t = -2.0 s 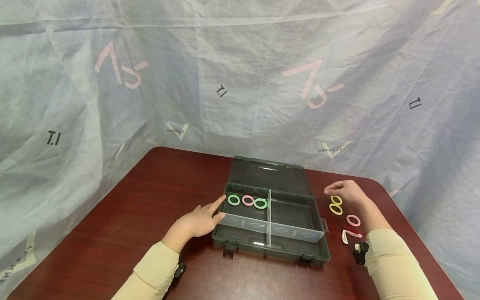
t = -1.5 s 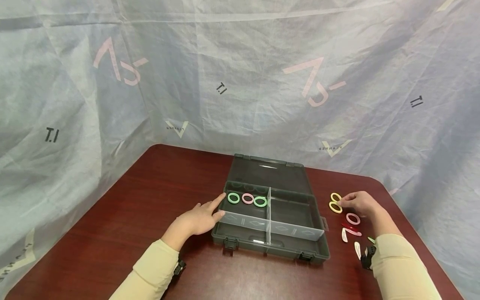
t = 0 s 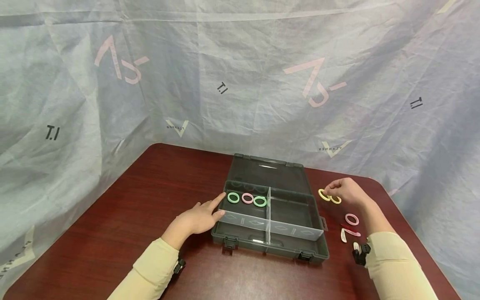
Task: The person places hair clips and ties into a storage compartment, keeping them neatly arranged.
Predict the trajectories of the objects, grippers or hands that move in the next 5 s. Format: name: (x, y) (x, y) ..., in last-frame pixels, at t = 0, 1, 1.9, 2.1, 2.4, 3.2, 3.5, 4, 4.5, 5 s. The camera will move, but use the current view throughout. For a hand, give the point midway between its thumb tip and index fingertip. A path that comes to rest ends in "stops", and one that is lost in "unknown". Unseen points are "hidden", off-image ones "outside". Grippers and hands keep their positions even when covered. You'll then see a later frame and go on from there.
yellow hair tie: (325, 195) (286, 190) (271, 190) (267, 191) (263, 193) (261, 202) (260, 205) (260, 208) (259, 212) (258, 216)
right hand: (328, 193) (290, 187) (274, 188) (270, 189) (265, 189) (262, 199) (263, 202) (261, 204) stops

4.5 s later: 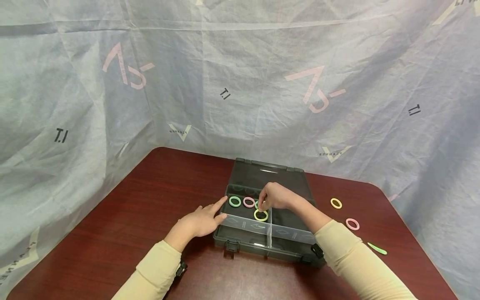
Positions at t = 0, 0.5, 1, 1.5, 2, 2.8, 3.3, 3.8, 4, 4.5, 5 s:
yellow hair tie: (336, 203) (336, 203) (336, 203) (336, 203) (336, 203) (336, 203) (337, 204) (338, 204) (336, 202) (326, 188) (307, 179)
right hand: (262, 210) (263, 211) (266, 207) (278, 197) (307, 191) (339, 199) (344, 205) (344, 205) (343, 203) (330, 189) (311, 180)

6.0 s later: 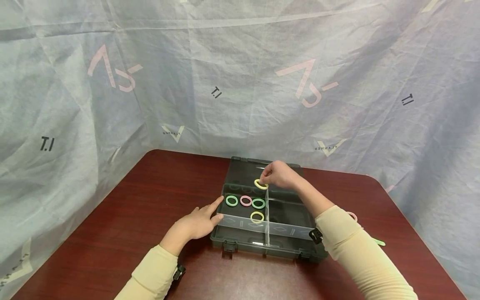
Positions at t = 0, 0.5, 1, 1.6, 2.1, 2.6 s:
yellow hair tie: (261, 184) (247, 195) (243, 202) (240, 209) stops
right hand: (264, 183) (249, 194) (245, 200) (246, 203) (247, 196) (274, 184)

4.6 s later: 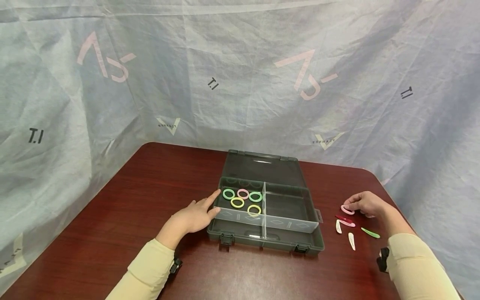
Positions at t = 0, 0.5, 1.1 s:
pink hair tie: (348, 209) (336, 198) (307, 183)
right hand: (346, 209) (335, 197) (306, 181)

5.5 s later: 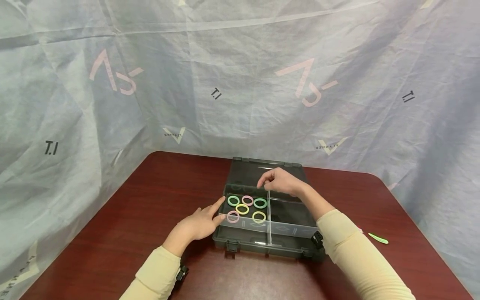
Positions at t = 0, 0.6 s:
right hand: (264, 188) (301, 182)

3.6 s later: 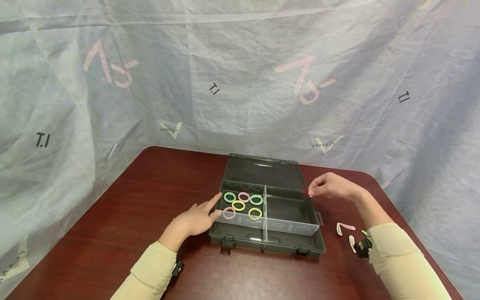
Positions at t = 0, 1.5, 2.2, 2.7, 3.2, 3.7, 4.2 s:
red hair clip: (309, 194) (274, 205) stops
right hand: (313, 195) (278, 204) (277, 206) (285, 200) (321, 199) (349, 225) (354, 231)

